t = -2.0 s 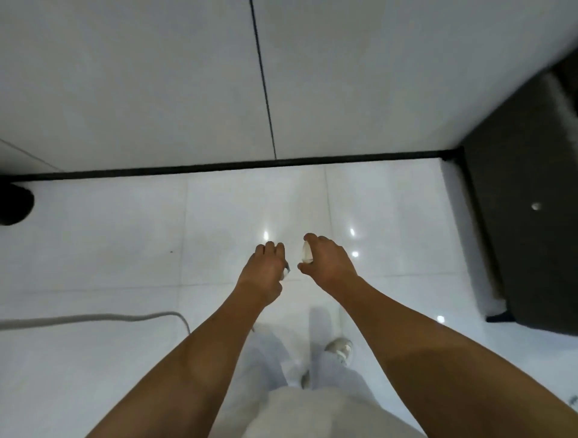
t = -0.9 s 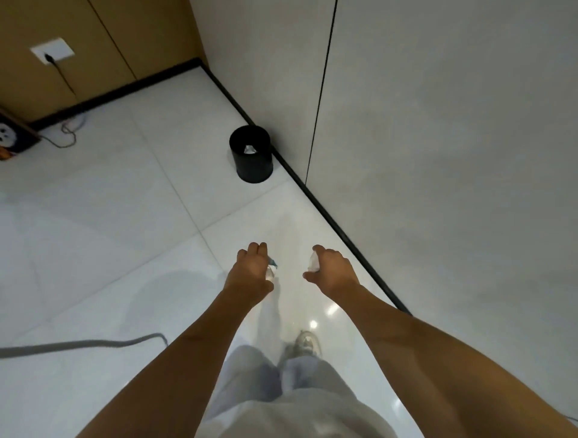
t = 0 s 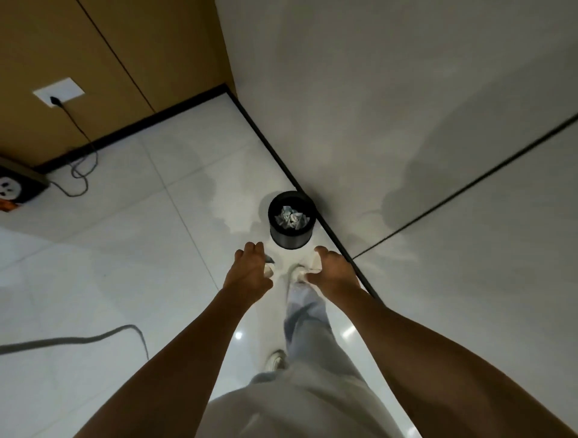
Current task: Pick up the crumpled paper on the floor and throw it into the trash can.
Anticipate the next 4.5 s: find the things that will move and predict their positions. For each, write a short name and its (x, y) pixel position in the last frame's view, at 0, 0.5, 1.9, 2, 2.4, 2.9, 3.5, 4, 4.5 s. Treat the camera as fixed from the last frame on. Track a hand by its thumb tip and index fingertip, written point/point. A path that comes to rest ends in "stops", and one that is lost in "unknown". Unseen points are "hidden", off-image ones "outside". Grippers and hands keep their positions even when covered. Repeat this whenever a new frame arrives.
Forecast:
crumpled blue-white paper cup: (269, 266) (264, 197) hidden hidden hidden hidden hidden hidden hidden
crumpled white paper cup: (314, 262) (290, 186) hidden hidden hidden hidden hidden hidden hidden
left hand: (267, 280)/(266, 255) (262, 202)/(261, 184) (294, 200)/(297, 190) (295, 207)/(302, 196) (338, 298)/(351, 290) outside outside outside unknown
right hand: (304, 274)/(316, 250) (279, 193)/(290, 178) (305, 208)/(316, 199) (309, 219)/(322, 210) (340, 331)/(361, 332) outside outside outside unknown

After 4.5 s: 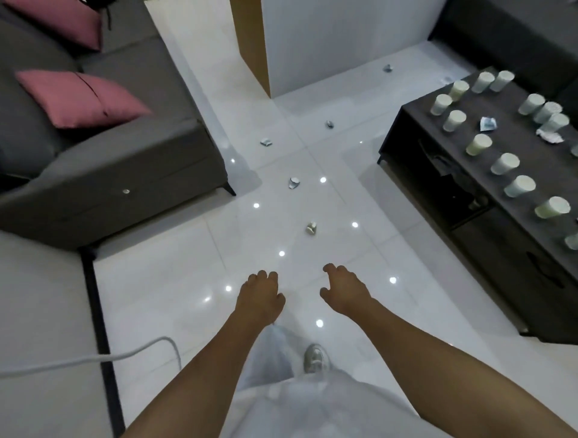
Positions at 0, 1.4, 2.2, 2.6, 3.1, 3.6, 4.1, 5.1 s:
crumpled green-white paper cup: (312, 228) (312, 228) (308, 222) (302, 187) (281, 158) (278, 169) (275, 184) (302, 118)
crumpled blue-white paper cup: (294, 183) (294, 183) (294, 183) (294, 183) (294, 183) (294, 183) (289, 185) (321, 118)
left hand: (280, 290)/(273, 277) (294, 176)/(295, 171) (296, 205)/(300, 202) (297, 190)/(306, 179) (282, 157)/(284, 154) (278, 168)/(278, 166) (277, 183)/(276, 179) (301, 111)/(308, 112)
right hand: (323, 286)/(327, 268) (313, 199)/(322, 201) (304, 220)/(312, 221) (298, 184)/(304, 187) (284, 151)/(292, 155) (291, 173)/(298, 171) (290, 185)/(290, 181) (318, 115)/(325, 114)

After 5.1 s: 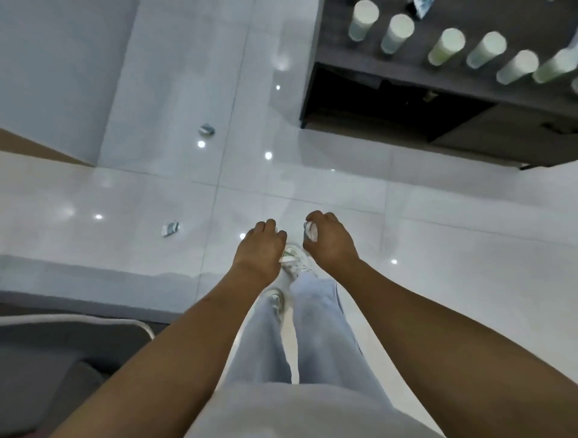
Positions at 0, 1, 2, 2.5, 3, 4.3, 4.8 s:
crumpled green-white paper cup: (285, 258) outside outside outside outside outside hidden
crumpled blue-white paper cup: (311, 231) outside outside outside outside outside hidden
left hand: (273, 253)/(279, 239) outside outside outside outside outside outside
right hand: (308, 238)/(308, 220) outside outside outside outside outside outside

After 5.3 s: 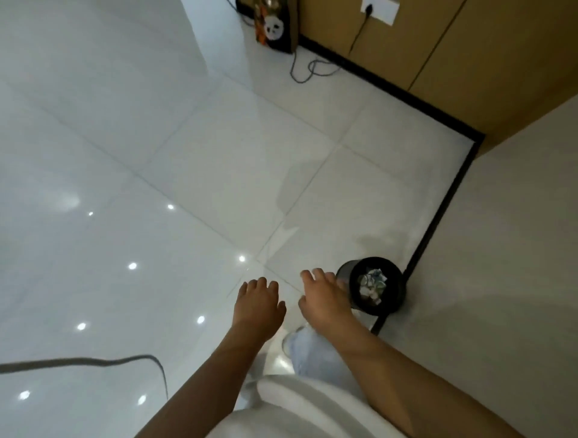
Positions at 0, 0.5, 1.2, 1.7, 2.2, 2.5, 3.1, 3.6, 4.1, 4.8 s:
left hand: (284, 298)/(274, 284) outside/(36, 423) outside outside outside outside outside outside outside outside
right hand: (305, 294)/(302, 272) (55, 425)/(54, 396) outside outside outside outside outside outside outside outside

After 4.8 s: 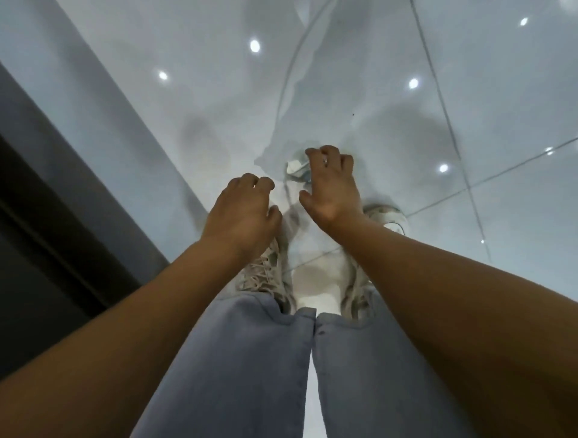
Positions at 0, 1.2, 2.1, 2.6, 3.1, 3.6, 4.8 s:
crumpled blue-white paper cup: (301, 169) outside outside outside outside hidden hidden

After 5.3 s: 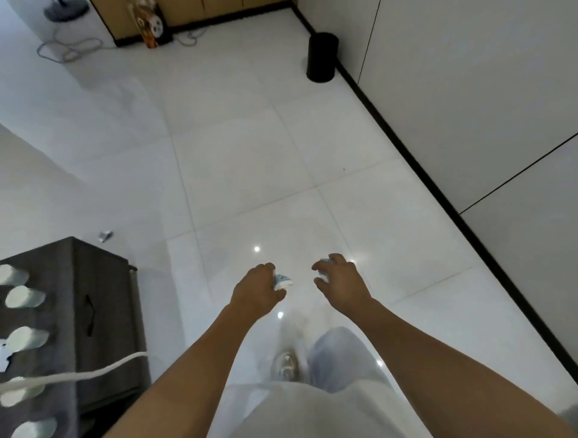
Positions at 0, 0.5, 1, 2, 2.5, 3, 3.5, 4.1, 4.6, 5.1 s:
crumpled blue-white paper cup: (282, 282) (324, 129) (306, 50) outside outside (318, 10) (326, 5) hidden hidden hidden
crumpled blue-white paper cup: (324, 266) (356, 125) (325, 46) outside outside hidden hidden hidden hidden hidden
left hand: (284, 287)/(272, 280) (326, 129)/(316, 126) (306, 48)/(300, 47) outside outside (319, 9)/(314, 10) (327, 6)/(322, 7) outside outside/(292, 10) (287, 36)/(283, 49)
right hand: (317, 278)/(312, 267) (352, 128)/(347, 126) (323, 49)/(318, 51) outside outside (328, 12)/(326, 11) (334, 3)/(333, 3) outside outside/(286, 2) (281, 31)/(270, 41)

